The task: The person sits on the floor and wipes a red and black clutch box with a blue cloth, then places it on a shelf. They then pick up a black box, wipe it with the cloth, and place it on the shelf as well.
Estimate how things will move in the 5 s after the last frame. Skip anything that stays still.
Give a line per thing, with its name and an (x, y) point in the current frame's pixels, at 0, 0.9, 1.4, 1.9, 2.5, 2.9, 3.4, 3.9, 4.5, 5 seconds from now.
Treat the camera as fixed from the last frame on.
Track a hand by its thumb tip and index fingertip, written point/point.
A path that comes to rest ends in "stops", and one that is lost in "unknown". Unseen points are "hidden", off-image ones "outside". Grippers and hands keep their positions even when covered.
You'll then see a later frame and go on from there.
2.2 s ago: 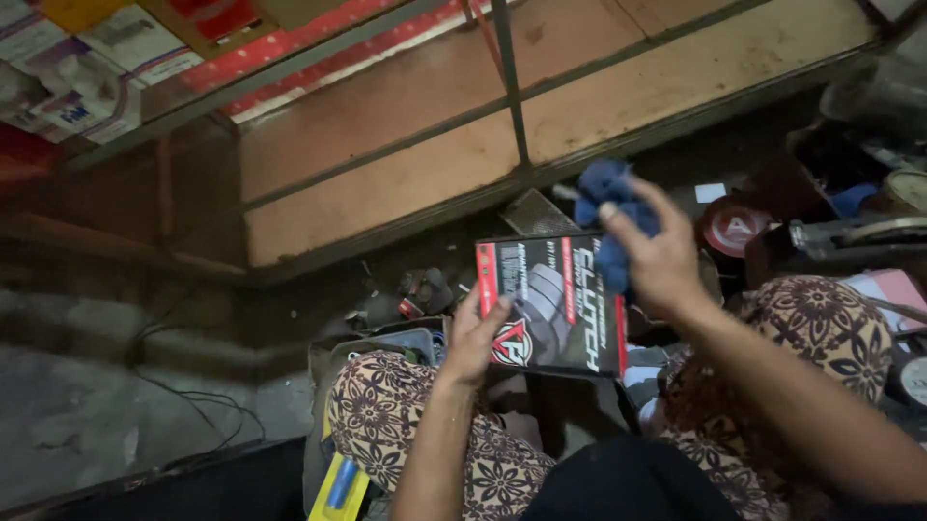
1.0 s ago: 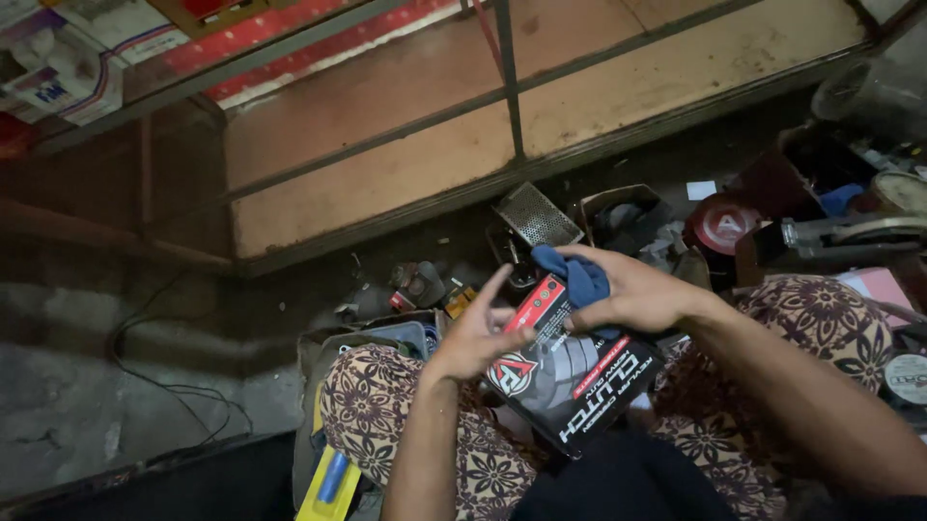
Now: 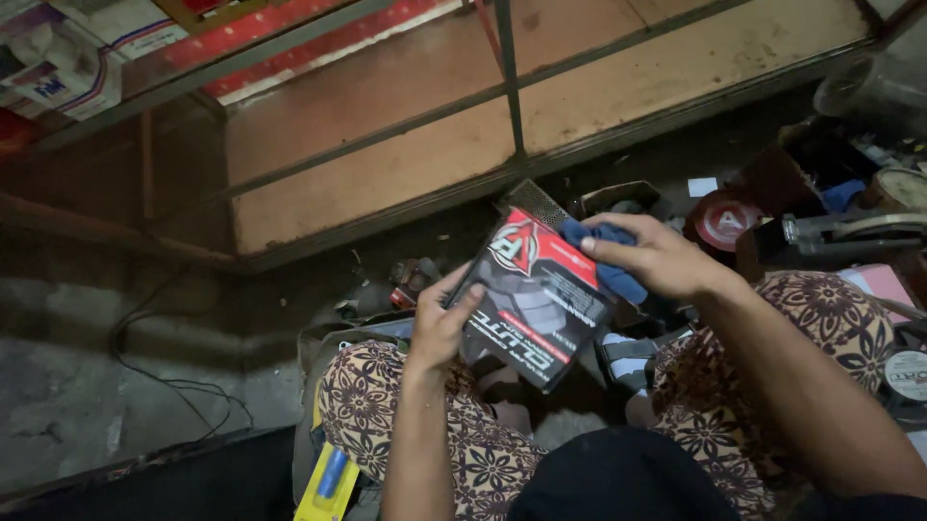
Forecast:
red and black clutch box: (533, 298) (524, 310) (517, 302) (506, 263) (509, 280) (508, 294) (540, 300) (538, 296) (526, 288) (506, 285)
blue cloth: (608, 258) (564, 217) (505, 313) (602, 282) (513, 301) (541, 222) (540, 236) (559, 241) (544, 240) (519, 255)
left hand: (483, 288)/(486, 261) (444, 286)/(503, 254) (427, 285)/(496, 253) (415, 267)/(431, 233) (469, 267)/(512, 249) (477, 265)/(516, 252) (512, 267)/(550, 264) (516, 260)/(556, 272) (494, 264)/(533, 264) (466, 270)/(511, 258)
right hand: (592, 238)/(579, 235) (552, 251)/(559, 224) (545, 359)/(502, 338) (568, 258)/(555, 240) (502, 359)/(489, 316) (519, 259)/(519, 214) (525, 243)/(526, 220) (537, 214)/(541, 206) (530, 224)/(533, 213) (513, 279)/(507, 253)

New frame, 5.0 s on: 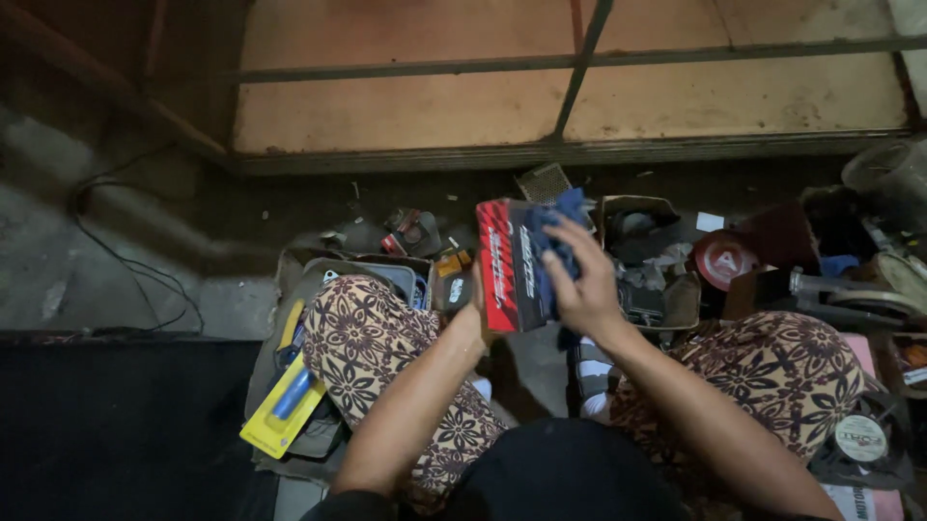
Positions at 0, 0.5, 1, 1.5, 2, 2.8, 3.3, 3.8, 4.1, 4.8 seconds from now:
red and black clutch box: (524, 266) (500, 266) (505, 265) (516, 274) (535, 292) (536, 295) (518, 279) (510, 270) (527, 297) (512, 259)
blue cloth: (559, 239) (527, 268) (514, 265) (546, 244) (553, 228) (549, 223) (523, 249) (555, 248) (536, 234) (525, 264)
left hand: (489, 240)/(538, 242) (472, 245)/(510, 239) (488, 246)/(525, 241) (494, 247)/(528, 242) (523, 251)/(562, 245) (524, 257)/(556, 250) (497, 245)/(544, 241) (491, 249)/(527, 244) (514, 252)/(556, 243) (485, 238)/(520, 230)
right hand: (546, 261)/(547, 233) (524, 301)/(519, 262) (513, 312)/(511, 267) (534, 276)/(532, 239) (550, 250)/(550, 218) (551, 248)/(547, 218) (532, 277)/(527, 245) (549, 263)/(547, 235) (534, 273)/(529, 248) (522, 317)/(518, 292)

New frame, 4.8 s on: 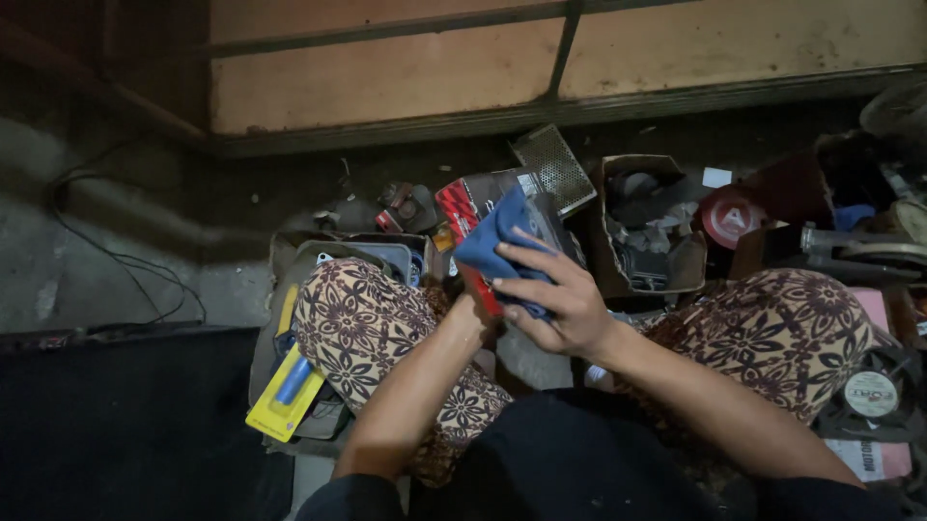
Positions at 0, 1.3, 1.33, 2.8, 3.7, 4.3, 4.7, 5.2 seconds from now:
red and black clutch box: (500, 239) (541, 251) (541, 253) (530, 219) (516, 211) (509, 270) (514, 284) (521, 264)
blue cloth: (507, 249) (629, 220) (627, 216) (601, 252) (570, 268) (543, 266) (569, 225) (601, 262)
left hand: (471, 218)/(507, 207) (497, 208)/(491, 183) (498, 209)/(493, 185) (464, 204)/(517, 200) (464, 210)/(512, 195) (455, 236)/(548, 206) (462, 238)/(528, 218) (452, 235)/(501, 203)
right hand: (506, 305)/(500, 279) (611, 198)/(614, 191) (610, 198)/(615, 188) (602, 253)/(604, 227) (519, 311)/(573, 251) (530, 334)/(525, 301) (542, 267)/(547, 225) (585, 213)/(588, 191)

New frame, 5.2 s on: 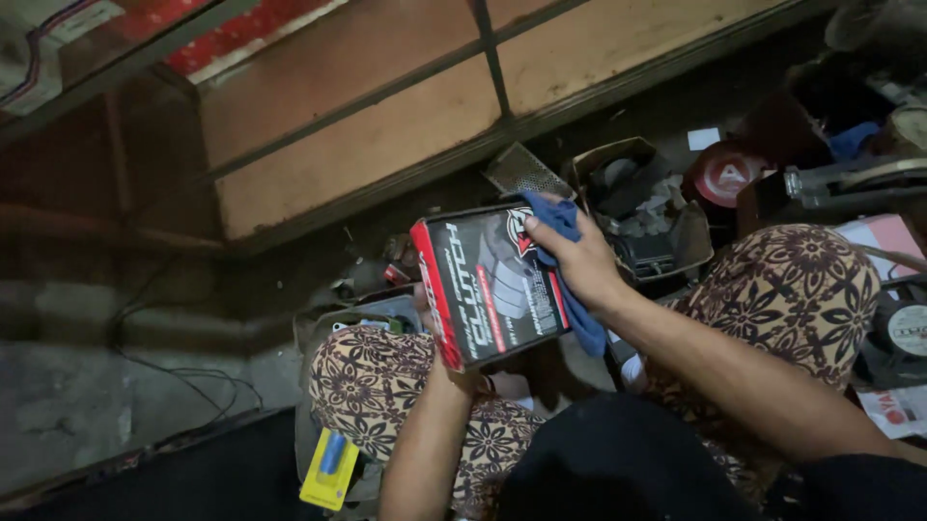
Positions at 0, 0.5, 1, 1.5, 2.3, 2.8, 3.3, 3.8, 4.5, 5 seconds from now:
red and black clutch box: (492, 284) (521, 270) (514, 278) (507, 238) (490, 241) (505, 252) (532, 311) (518, 317) (507, 228) (497, 227)
blue cloth: (565, 260) (601, 258) hidden hidden (536, 330) (416, 257) (459, 283) (471, 241) (429, 232) (407, 247)
left hand: (420, 277)/(461, 231) (487, 252)/(487, 240) (459, 265)/(495, 239) (459, 244)/(471, 227) (482, 256)/(526, 230) (383, 255)/(414, 219) (454, 278)/(454, 255) (462, 245)/(476, 234) (436, 254)/(427, 242) (411, 235)/(394, 225)
right hand: (533, 220)/(534, 197) (590, 198)/(570, 198) (521, 232)/(515, 212) (535, 248)/(544, 167) (549, 230)/(544, 196) (549, 229)/(535, 200) (550, 276)/(526, 241) (546, 277)/(517, 260) (547, 211)/(538, 188) (541, 258)/(538, 233)

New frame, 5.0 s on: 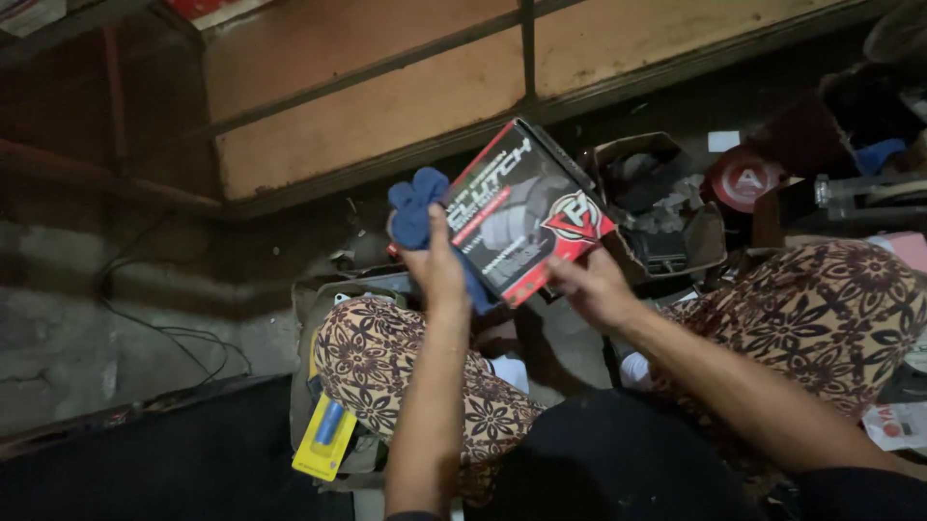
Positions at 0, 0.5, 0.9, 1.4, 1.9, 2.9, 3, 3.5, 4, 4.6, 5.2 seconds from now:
red and black clutch box: (521, 213) (529, 248) (568, 177) (522, 240) (577, 170) (559, 311) (560, 315) (511, 251) (504, 286) (511, 249) (527, 236)
blue cloth: (427, 224) (439, 220) (523, 280) (453, 270) (508, 273) (518, 237) (515, 237) (455, 191) (453, 200) (544, 237) (428, 231)
left hand: (434, 212)/(415, 201) (434, 212)/(431, 205) (457, 224)/(497, 202) (448, 223)/(444, 214) (468, 232)/(489, 216) (496, 271)/(533, 243) (499, 281)/(530, 230) (419, 236)/(460, 207) (393, 214)/(446, 195) (544, 255)/(542, 229) (446, 231)/(432, 208)
right hand: (563, 249)/(560, 224) (555, 245)/(548, 222) (593, 204)/(576, 195) (576, 275)/(566, 208) (604, 195)/(592, 184) (582, 266)/(570, 219) (584, 263)/(577, 217) (563, 272)/(547, 240) (555, 294)/(535, 267) (548, 277)/(545, 242) (578, 242)/(569, 205)

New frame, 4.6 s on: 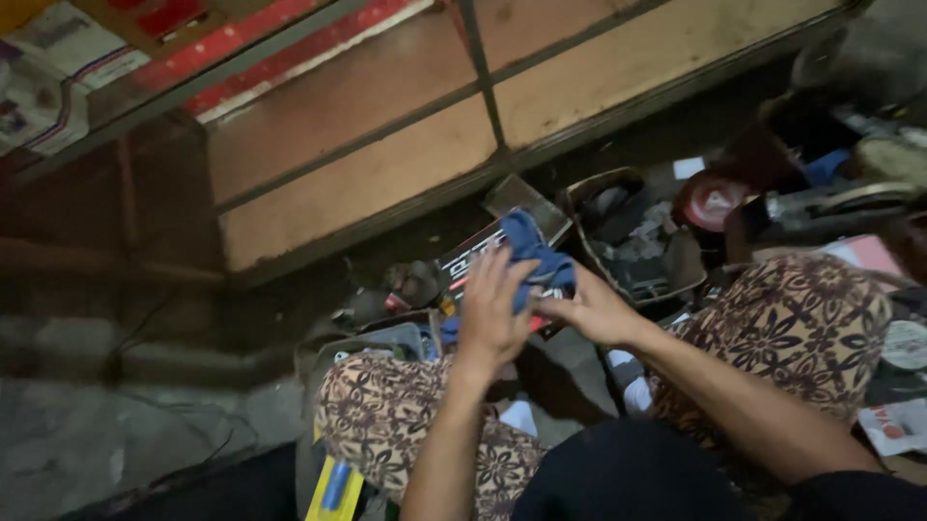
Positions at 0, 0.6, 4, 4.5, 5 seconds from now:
red and black clutch box: (500, 278) (512, 264) outside outside outside
blue cloth: (530, 263) (421, 268) hidden hidden (485, 289)
left hand: (532, 280)/(528, 256) (438, 266)/(424, 246) unknown
right hand: (539, 301)/(534, 268) (563, 265)/(552, 232) outside outside (546, 348)/(534, 277)

